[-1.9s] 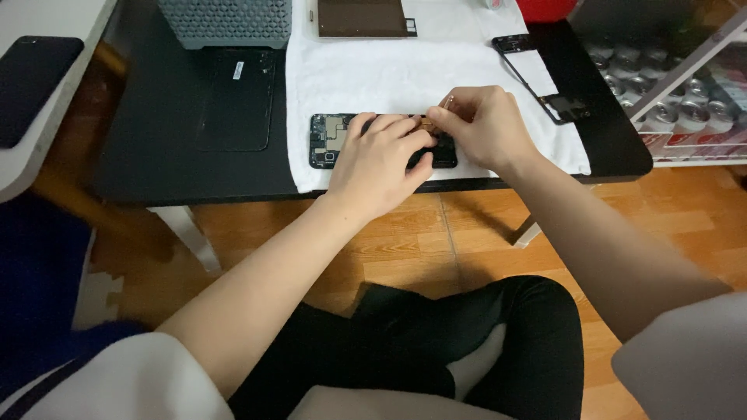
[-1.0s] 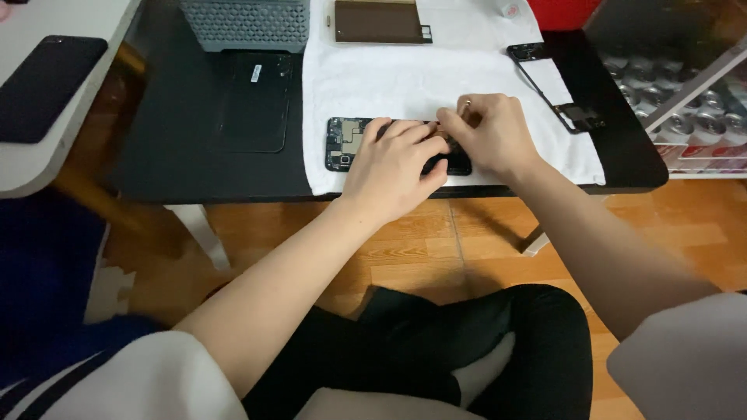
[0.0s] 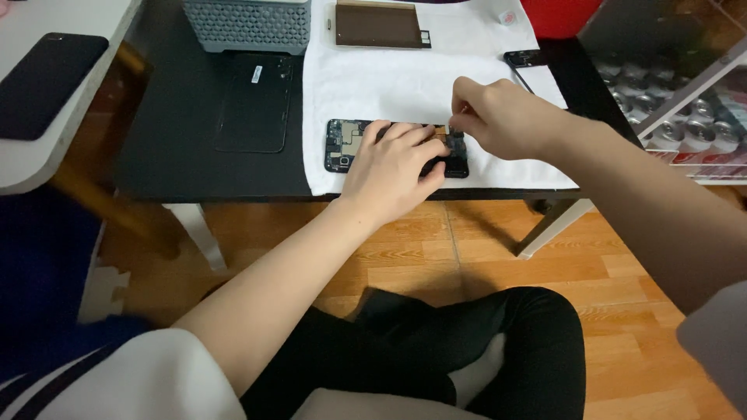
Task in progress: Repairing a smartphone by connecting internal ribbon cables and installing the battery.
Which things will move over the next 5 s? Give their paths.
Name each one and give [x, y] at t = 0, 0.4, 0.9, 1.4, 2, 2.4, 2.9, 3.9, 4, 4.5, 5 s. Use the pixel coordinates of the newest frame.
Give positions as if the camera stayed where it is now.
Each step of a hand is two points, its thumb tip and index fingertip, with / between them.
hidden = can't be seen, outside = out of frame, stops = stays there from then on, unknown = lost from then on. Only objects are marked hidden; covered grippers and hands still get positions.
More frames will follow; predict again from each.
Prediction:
small silver screwdriver: [455, 126] [471, 126] [473, 127] [468, 128] [471, 122] [466, 121] [458, 114] hidden hidden [445, 129] [449, 112]
right hand: [457, 121]/[464, 119] [458, 128]/[467, 126] [461, 126]/[468, 128] [456, 126]/[469, 128] [457, 121]/[471, 122] [456, 122]/[468, 121] [452, 119]/[456, 118] [431, 105]/[461, 134] [436, 103]/[459, 132] [451, 114]/[462, 131] [439, 132]/[469, 151]

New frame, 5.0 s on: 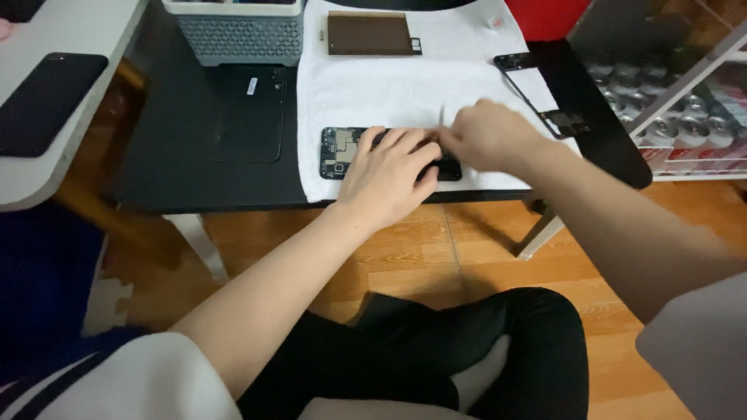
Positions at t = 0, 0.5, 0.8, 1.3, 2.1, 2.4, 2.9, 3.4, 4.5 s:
small silver screwdriver: [442, 118] [463, 108] [460, 112] [461, 114] [460, 127] [461, 125] [453, 122] [444, 125] hidden
left hand: [435, 167]/[438, 155] [436, 167]/[444, 152] [434, 168]/[446, 154] [432, 169]/[430, 167] [431, 186]/[431, 165] stops
right hand: [433, 137]/[464, 156] [452, 113]/[457, 103] [455, 128]/[454, 113] [459, 116]/[451, 119] [450, 126]/[453, 123] [450, 124]/[452, 120] [448, 125]/[451, 121] [438, 121]/[455, 133] [429, 117]/[481, 143]

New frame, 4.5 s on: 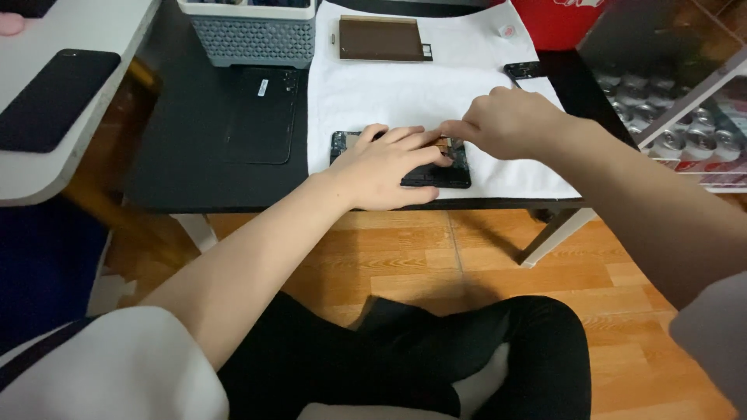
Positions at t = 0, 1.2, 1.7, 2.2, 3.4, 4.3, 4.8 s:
small silver screwdriver: hidden [445, 144] [448, 149] hidden [496, 135] stops
left hand: [441, 191]/[440, 171] [444, 192]/[442, 166] [444, 191]/[446, 164] [441, 190]/[451, 162] [365, 49]/[373, 55] [361, 57]/[380, 41] [367, 55]/[381, 51]
right hand: [441, 121]/[494, 149] [455, 140]/[462, 138] [445, 130]/[451, 138] [460, 103]/[466, 123] [484, 131]/[478, 138] stops

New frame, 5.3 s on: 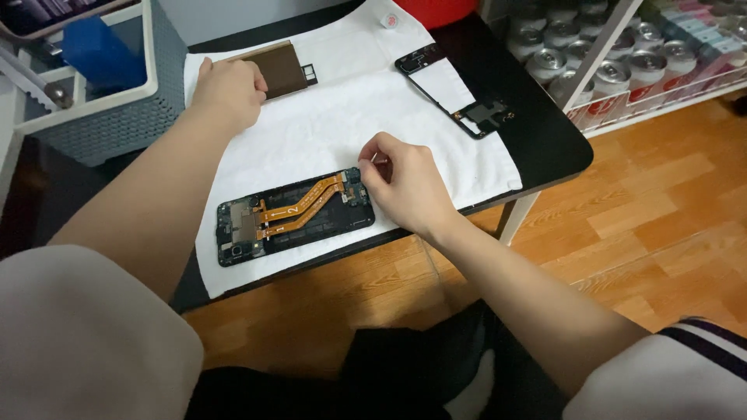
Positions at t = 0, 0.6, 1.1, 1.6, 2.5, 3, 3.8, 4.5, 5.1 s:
small silver screwdriver: [379, 160] [378, 162] [381, 153] [367, 156] [333, 185] [338, 190] [328, 186] [337, 184] [343, 183]
left hand: [254, 92]/[262, 98] [252, 91]/[266, 93] [265, 110]/[287, 109] [268, 189]/[287, 173] [296, 194]/[295, 178] [305, 201]/[301, 186] [300, 197]/[284, 181] [306, 191]/[292, 177] [322, 193]/[295, 185]
right hand: [366, 164]/[363, 168] [366, 163]/[362, 170] [364, 161]/[364, 165] [354, 151]/[353, 161] [313, 177]/[318, 185] [318, 180]/[318, 193] [306, 175]/[310, 185] [320, 170]/[321, 178] [333, 160]/[332, 182]

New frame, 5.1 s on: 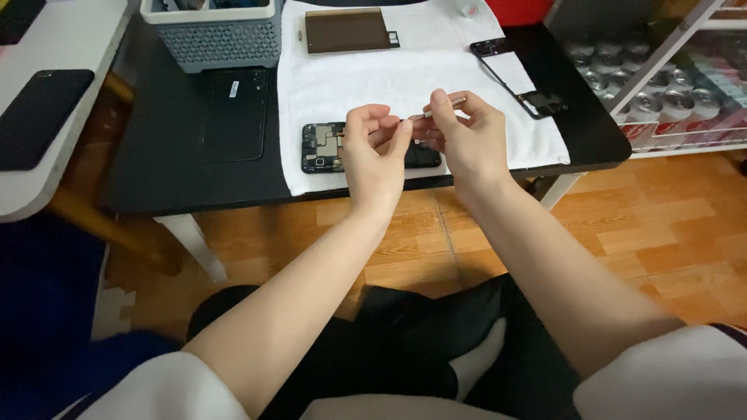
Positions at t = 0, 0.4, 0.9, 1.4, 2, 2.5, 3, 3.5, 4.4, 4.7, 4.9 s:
small silver screwdriver: [435, 111] [463, 105] [454, 110] [455, 115] [468, 113] [469, 111] [447, 113] [426, 105] [424, 115] [423, 120] [415, 120]
left hand: [407, 123]/[384, 112] [390, 124]/[399, 114] [406, 142]/[417, 128] [408, 154]/[419, 137] [422, 170]/[417, 110] [423, 153]/[404, 101] [387, 120]/[399, 111] [389, 136]/[397, 121] stops
right hand: [434, 88]/[425, 110] [445, 101]/[444, 116] [436, 111]/[441, 127] [437, 118]/[441, 133] [449, 105]/[448, 121] [450, 104]/[451, 120] [429, 114]/[433, 129] [411, 105]/[418, 122] [407, 118]/[429, 128] [415, 117]/[441, 132] [408, 124]/[423, 127]

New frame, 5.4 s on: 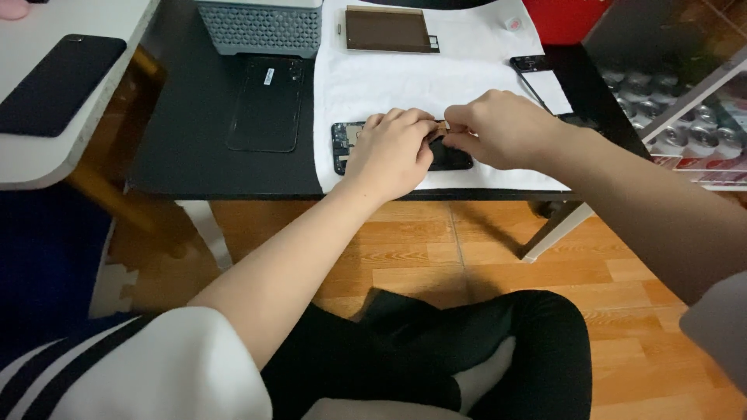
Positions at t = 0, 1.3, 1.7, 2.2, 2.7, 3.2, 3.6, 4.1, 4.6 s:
right hand: [455, 141]/[463, 141] [444, 131]/[463, 131] [441, 146]/[457, 136] [441, 131]/[462, 134] [435, 135]/[458, 128] [468, 145]/[463, 139] [445, 132]/[470, 143] [440, 150]/[463, 128] [442, 139]/[457, 138]

